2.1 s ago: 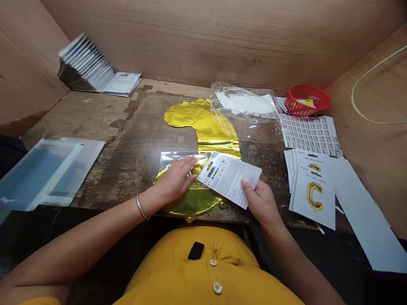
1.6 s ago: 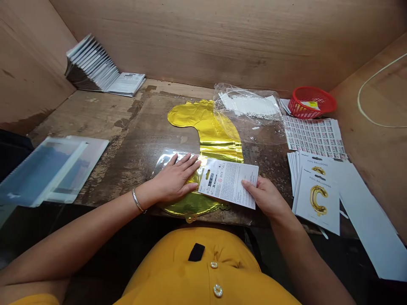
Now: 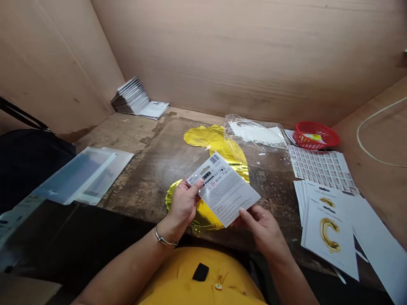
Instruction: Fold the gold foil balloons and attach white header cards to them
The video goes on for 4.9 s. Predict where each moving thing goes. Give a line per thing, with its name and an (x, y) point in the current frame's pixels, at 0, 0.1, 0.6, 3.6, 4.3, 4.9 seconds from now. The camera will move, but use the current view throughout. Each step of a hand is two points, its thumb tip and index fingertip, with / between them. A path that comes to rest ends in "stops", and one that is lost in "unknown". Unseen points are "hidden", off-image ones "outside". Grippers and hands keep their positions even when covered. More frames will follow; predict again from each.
white printed header card: (225, 190) (225, 190) (215, 184) (211, 183) stops
clear plastic sleeve: (223, 187) (223, 188) (215, 185) (212, 185) stops
thin white straw: hidden hidden hidden (251, 150) (245, 205) (231, 199)
left hand: (209, 179)/(204, 175) (211, 183)/(207, 178) (214, 187)/(213, 182) (224, 206)/(220, 187) (229, 200)/(220, 189) (221, 205)/(224, 182)
right hand: (238, 207)/(233, 208) (238, 209)/(237, 216) (229, 204)/(229, 213) (260, 157)/(260, 157) (251, 210)/(250, 216) (236, 200)/(240, 204)

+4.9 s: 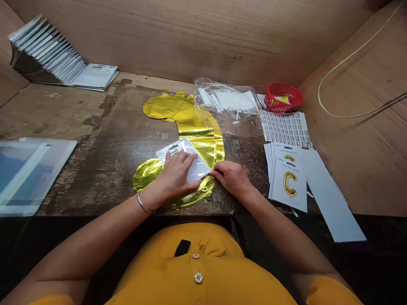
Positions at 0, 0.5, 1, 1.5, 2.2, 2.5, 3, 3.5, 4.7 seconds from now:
white printed header card: (184, 161) (185, 163) (184, 161) (189, 162) (189, 162) (189, 162) (189, 162) (189, 162) (195, 158)
clear plastic sleeve: (186, 164) (186, 164) (182, 165) (183, 167) (181, 166) (181, 166) (182, 169) (189, 169) (192, 158)
left hand: (198, 181)/(198, 157) (197, 182)/(200, 162) (179, 183)/(187, 178) (172, 197)/(181, 189) (169, 195)/(181, 189) (169, 194)/(181, 188) (179, 190)/(181, 193) (187, 192)/(190, 186) (182, 168)/(171, 144)
right hand: (213, 172)/(217, 176) (211, 174)/(210, 176) (208, 183)/(200, 178) (189, 189)/(189, 190) (185, 199)/(180, 202) (179, 194)/(179, 194) (225, 194)/(224, 196) (267, 245)/(277, 255) (211, 168)/(212, 156)

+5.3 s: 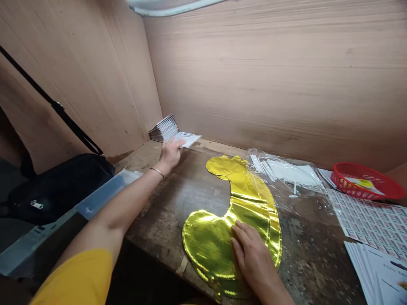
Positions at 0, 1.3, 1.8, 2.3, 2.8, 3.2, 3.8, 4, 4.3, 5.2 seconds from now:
gold foil letter C balloon: (249, 210) (248, 218) (246, 224) (261, 225) (254, 274) (239, 229) (241, 221) (242, 220) (240, 212) (241, 219)
left hand: (179, 150)/(187, 146) (210, 209)/(203, 214) (226, 226)/(220, 231) unknown
right hand: (237, 236)/(232, 229) (240, 239)/(234, 236) (241, 240)/(237, 227) (279, 235)/(270, 238) outside (280, 248)/(275, 253) (245, 201)/(247, 205) (247, 203)/(247, 199) (237, 241)/(233, 219) (270, 300)/(272, 256)

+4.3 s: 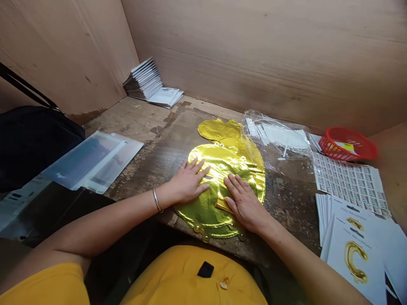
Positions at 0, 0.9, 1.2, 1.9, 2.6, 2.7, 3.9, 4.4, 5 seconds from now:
gold foil letter C balloon: (230, 174) (231, 180) (231, 180) (227, 172) (228, 171) (227, 169) (222, 197) (220, 181) (216, 183)
left hand: (208, 184)/(209, 167) (229, 245)/(231, 212) (227, 244)/(231, 211) (196, 149)/(192, 137) (205, 153)/(201, 154) (206, 150)/(202, 151) (215, 246)/(220, 238) (205, 197)/(202, 171) (216, 204)/(217, 184)
right hand: (225, 197)/(223, 180) (249, 237)/(256, 208) (256, 245)/(254, 216) (233, 205)/(223, 189) (234, 205)/(223, 188) (234, 204)/(224, 189) (247, 219)/(239, 218) (240, 190)/(250, 199) (238, 190)/(240, 198)

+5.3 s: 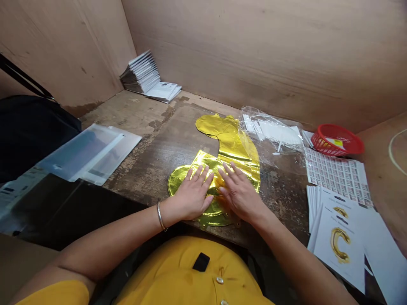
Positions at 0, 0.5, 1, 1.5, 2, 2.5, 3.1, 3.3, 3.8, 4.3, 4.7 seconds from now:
gold foil letter C balloon: (214, 174) (211, 173) (212, 175) (220, 192) (220, 183) (220, 180) (217, 181) (224, 194) (224, 206) (225, 204) (223, 198)
left hand: (214, 197)/(214, 175) (206, 181)/(213, 163) (208, 188)/(211, 171) (212, 204)/(211, 203) (203, 191)/(199, 193) (204, 187)/(210, 185) (207, 195)/(203, 197) (224, 217)/(217, 220) (204, 213)/(221, 207) (210, 210)/(217, 210) (210, 202)/(214, 190)
right hand: (221, 186)/(220, 170) (212, 195)/(214, 173) (234, 190)/(224, 184) (234, 219)/(224, 201) (232, 195)/(232, 202) (233, 189)/(233, 186) (229, 194)/(223, 186) (230, 213)/(222, 208) (246, 224)/(229, 212) (243, 217)/(233, 213) (236, 205)/(239, 215)

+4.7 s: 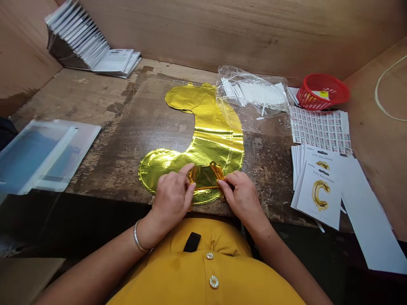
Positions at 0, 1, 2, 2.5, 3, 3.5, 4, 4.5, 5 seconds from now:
gold foil letter C balloon: (206, 176) (244, 166) (323, 176) (307, 156) (209, 181) hidden hidden hidden hidden
white header card with gold C: (321, 196) (321, 196) (220, 183) (215, 183) (204, 166) (214, 183) (211, 182) (223, 177) (191, 163)
left hand: (192, 183)/(194, 170) (196, 163)/(202, 160) (206, 206)/(222, 176) (196, 164)/(206, 158) (190, 160)/(197, 160) (203, 209)/(208, 171) (207, 171)/(205, 170) (200, 173)/(200, 157) (186, 169)/(187, 158)
right hand: (221, 180)/(224, 189) (265, 177)/(252, 170) (325, 191)/(317, 185) (302, 175)/(298, 171) (218, 184)/(219, 177) (244, 185)/(238, 172) (222, 191)/(224, 186) (229, 188)/(222, 171) (215, 168)/(205, 164)

